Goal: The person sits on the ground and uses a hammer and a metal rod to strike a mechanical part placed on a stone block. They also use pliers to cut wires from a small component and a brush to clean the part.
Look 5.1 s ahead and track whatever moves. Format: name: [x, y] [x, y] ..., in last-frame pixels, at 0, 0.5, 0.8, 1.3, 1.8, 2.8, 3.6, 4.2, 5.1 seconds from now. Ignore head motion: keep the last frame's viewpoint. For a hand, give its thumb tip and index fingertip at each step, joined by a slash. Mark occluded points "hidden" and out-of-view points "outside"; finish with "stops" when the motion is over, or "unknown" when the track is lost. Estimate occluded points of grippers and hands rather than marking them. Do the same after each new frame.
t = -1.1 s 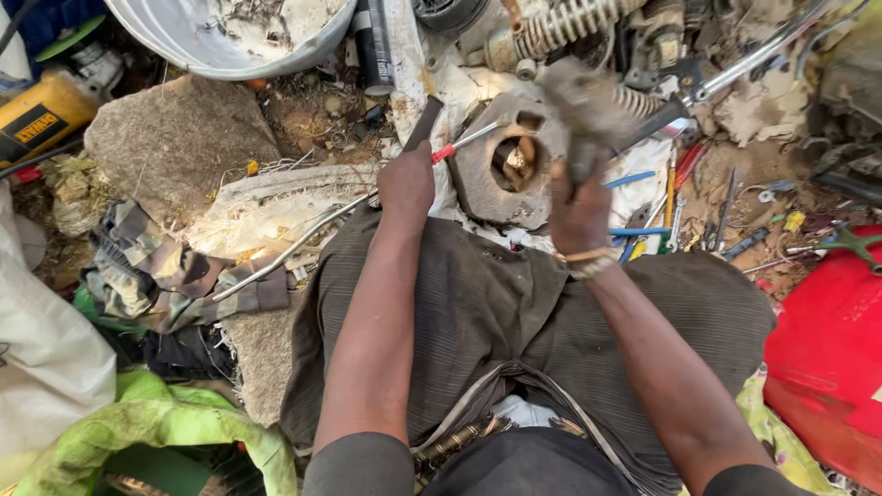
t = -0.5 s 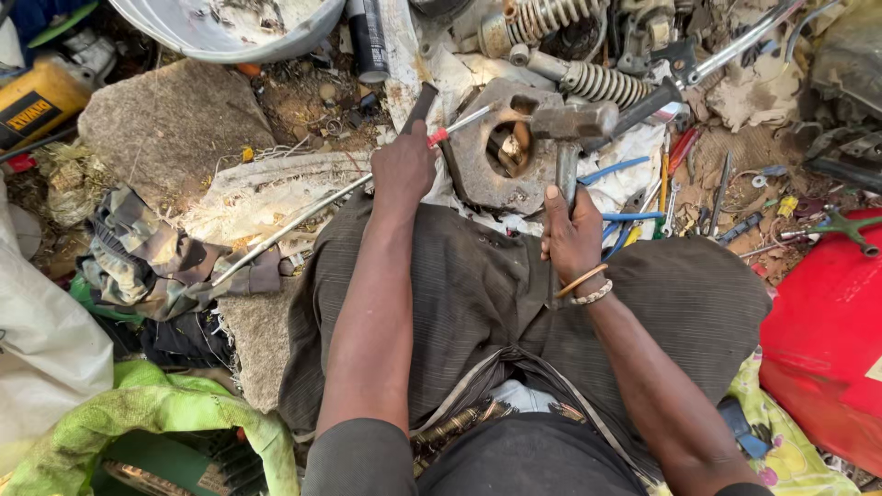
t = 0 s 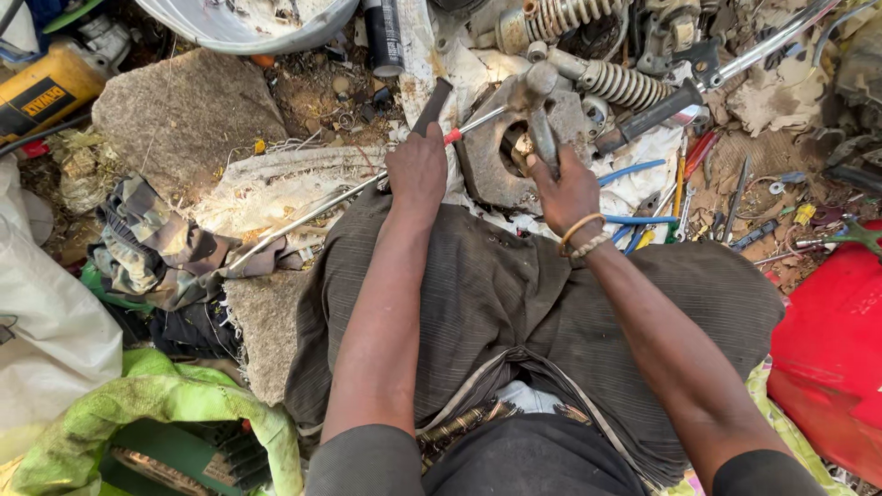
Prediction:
metal-handled hammer: [540, 127] [548, 124] [540, 137] [542, 123] [548, 120] [559, 154] [548, 134] [542, 240] [542, 240]
left hand: [430, 145]/[428, 147] [431, 144]/[430, 145] [429, 148]/[429, 147] [429, 146]/[429, 144] [430, 145]/[430, 144] [451, 154]/[432, 147] [436, 153]/[432, 148] [440, 147]/[429, 151] [446, 165]/[432, 168]
right hand: [535, 160]/[548, 167] [538, 161]/[559, 162] [545, 158]/[563, 145] [540, 157]/[554, 162] [539, 156]/[555, 149] [543, 186]/[555, 203] [538, 180]/[542, 196] [536, 161]/[544, 154] [535, 98]/[520, 104]

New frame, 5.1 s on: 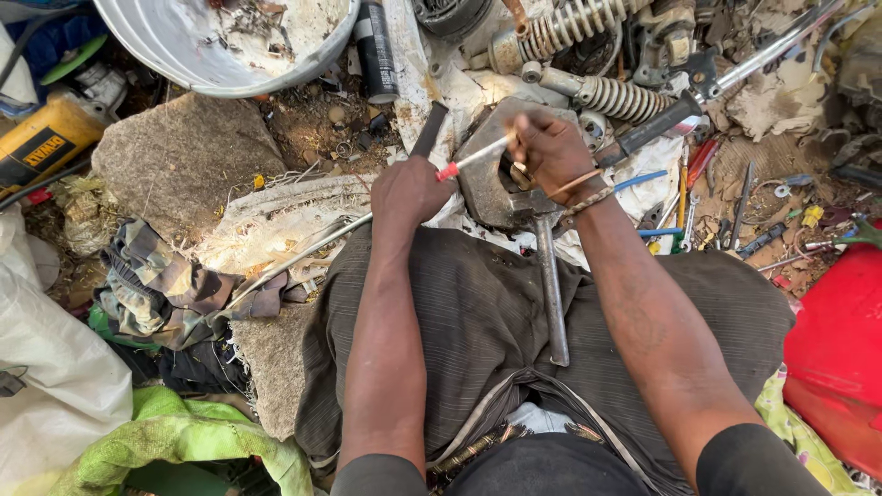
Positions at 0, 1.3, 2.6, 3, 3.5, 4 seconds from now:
metal-handled hammer: [546, 255] [546, 255] [549, 156] [561, 154] [565, 240] [565, 240]
long metal rod with red sleeve: [369, 218] [396, 202] [484, 140] [486, 139] [544, 148] [527, 166]
left hand: [445, 188]/[431, 191] [470, 196]/[449, 184] [443, 168]/[432, 178] [448, 168]/[432, 182] [477, 175]/[444, 195] [493, 179]/[468, 197]
right hand: [531, 118]/[517, 124] [530, 182]/[538, 174] [553, 193]/[568, 190] [555, 196]/[562, 187] [648, 226]/[628, 214] [631, 196]/[642, 213]

